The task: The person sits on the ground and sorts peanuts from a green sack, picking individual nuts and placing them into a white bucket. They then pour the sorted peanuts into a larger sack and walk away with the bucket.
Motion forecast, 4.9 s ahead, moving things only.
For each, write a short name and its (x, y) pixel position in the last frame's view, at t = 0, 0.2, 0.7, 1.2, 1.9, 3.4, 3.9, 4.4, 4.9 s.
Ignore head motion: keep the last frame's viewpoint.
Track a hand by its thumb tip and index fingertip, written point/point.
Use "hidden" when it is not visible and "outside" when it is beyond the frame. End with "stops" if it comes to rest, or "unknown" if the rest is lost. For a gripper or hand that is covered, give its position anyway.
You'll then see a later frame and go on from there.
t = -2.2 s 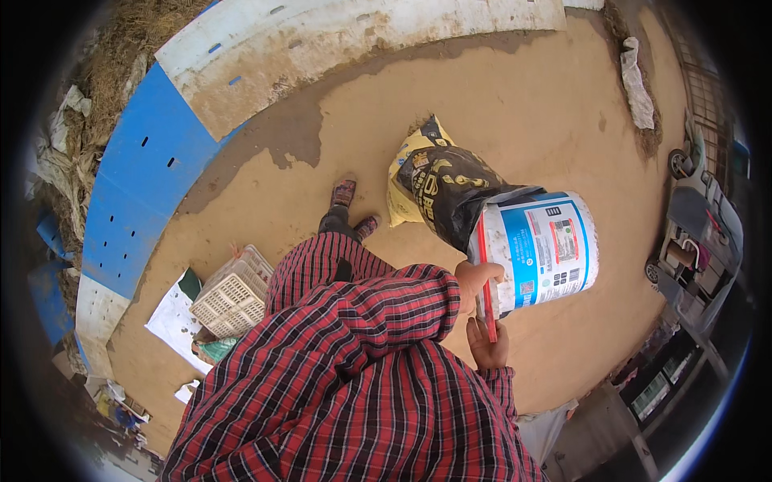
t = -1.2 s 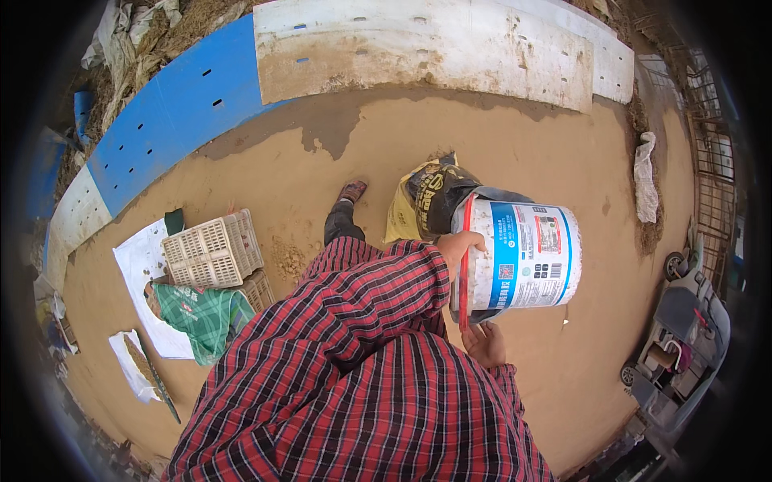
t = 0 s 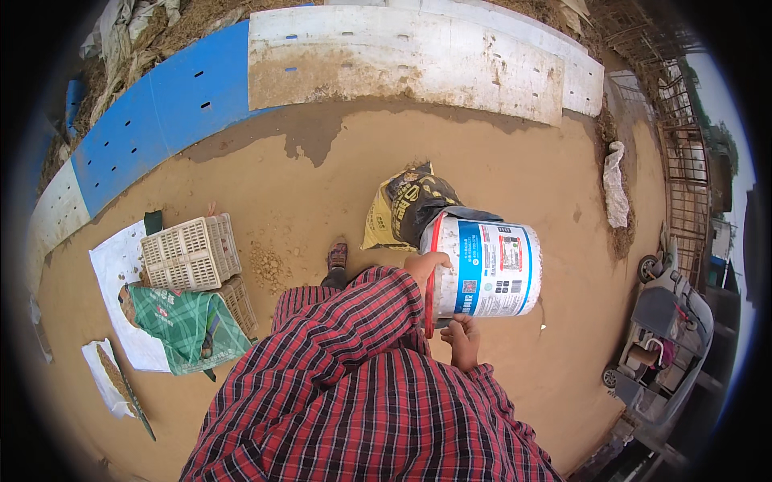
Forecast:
white bucket with blue label and red handle: (482, 270) (477, 270) (479, 260) (484, 252) (460, 316) (400, 403) (396, 416) (396, 447) (413, 436)
black and yellow sack: (408, 208) (412, 203) (407, 210) (398, 211) (376, 259) (330, 350) (329, 378) (342, 403) (352, 402)
left hand: (448, 263)/(449, 261) (443, 261)/(444, 258) (440, 259)/(445, 252) (435, 275)/(439, 266) (398, 344)/(403, 336) (348, 436)/(353, 427) (354, 441)/(357, 430) (373, 438)/(375, 432) (365, 439)/(373, 426)
right hand: (452, 323)/(454, 317) (454, 327)/(451, 325) (470, 313)/(447, 303) (467, 314)/(466, 305) (460, 347)/(448, 339) (411, 416)/(406, 409) (423, 427)/(423, 417) (400, 475)/(404, 463) (432, 442)/(444, 431)

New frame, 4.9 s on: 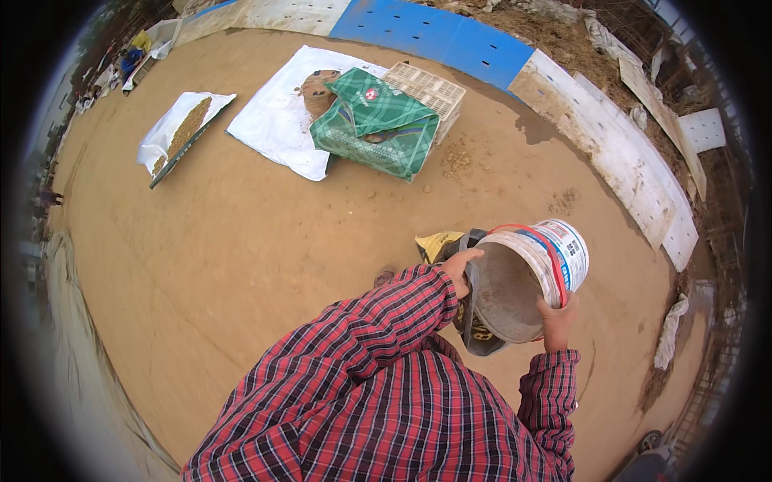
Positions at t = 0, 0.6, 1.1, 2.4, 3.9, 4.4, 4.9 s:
white bucket with blue label and red handle: (528, 277) (507, 138) (263, 143) (227, 184) (211, 307) (180, 360) (188, 380)
black and yellow sack: (451, 251) (401, 217) stops
round camouflage cushion seat: (320, 92) (320, 92) (320, 92) (320, 92) (254, 97) (240, 113) (178, 178)
left hand: (481, 248)/(486, 253) (387, 204)/(396, 212) (241, 179)/(248, 187) (211, 190)/(215, 199) (211, 262)/(210, 277) (207, 327)/(195, 340) (213, 355)/(203, 360)
right hand: (540, 299)/(556, 293) (550, 184)/(556, 184) (284, 143)/(293, 145) (337, 136)/(342, 137) (260, 63)/(263, 64) (231, 82)/(232, 83) (165, 135)/(167, 135)

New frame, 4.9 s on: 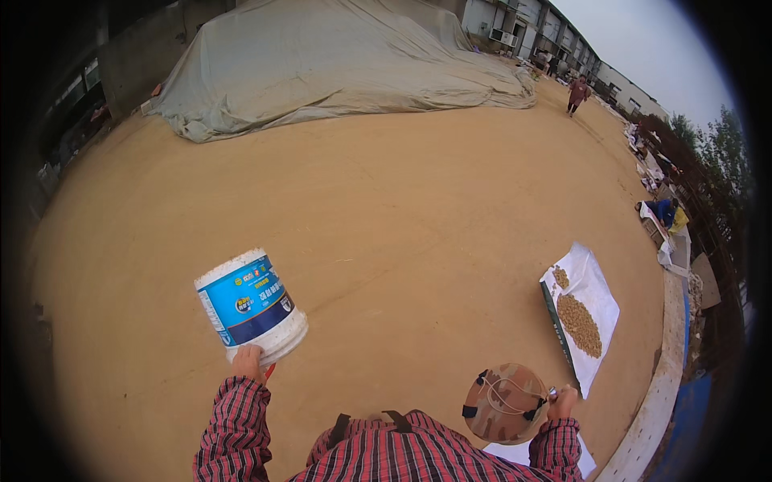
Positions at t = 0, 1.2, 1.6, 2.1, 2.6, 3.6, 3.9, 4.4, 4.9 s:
white bucket with blue label and red handle: (251, 307) (199, 422) outside outside outside hidden hidden hidden hidden
round camouflage cushion seat: (504, 404) (273, 244) (204, 261) (147, 277) (140, 282) (81, 273) (55, 306) (47, 326) (42, 342)
left hand: (264, 369)/(261, 356) (249, 424)/(230, 418) (276, 457)/(265, 468) (258, 447)/(253, 458) outside unknown
right hand: (571, 385)/(568, 391) (252, 289)/(254, 286) (203, 309)/(202, 305) (147, 289)/(145, 287) (113, 246)/(116, 245) (68, 300)/(72, 291) (63, 352)/(67, 346) (55, 387)/(58, 386) unknown

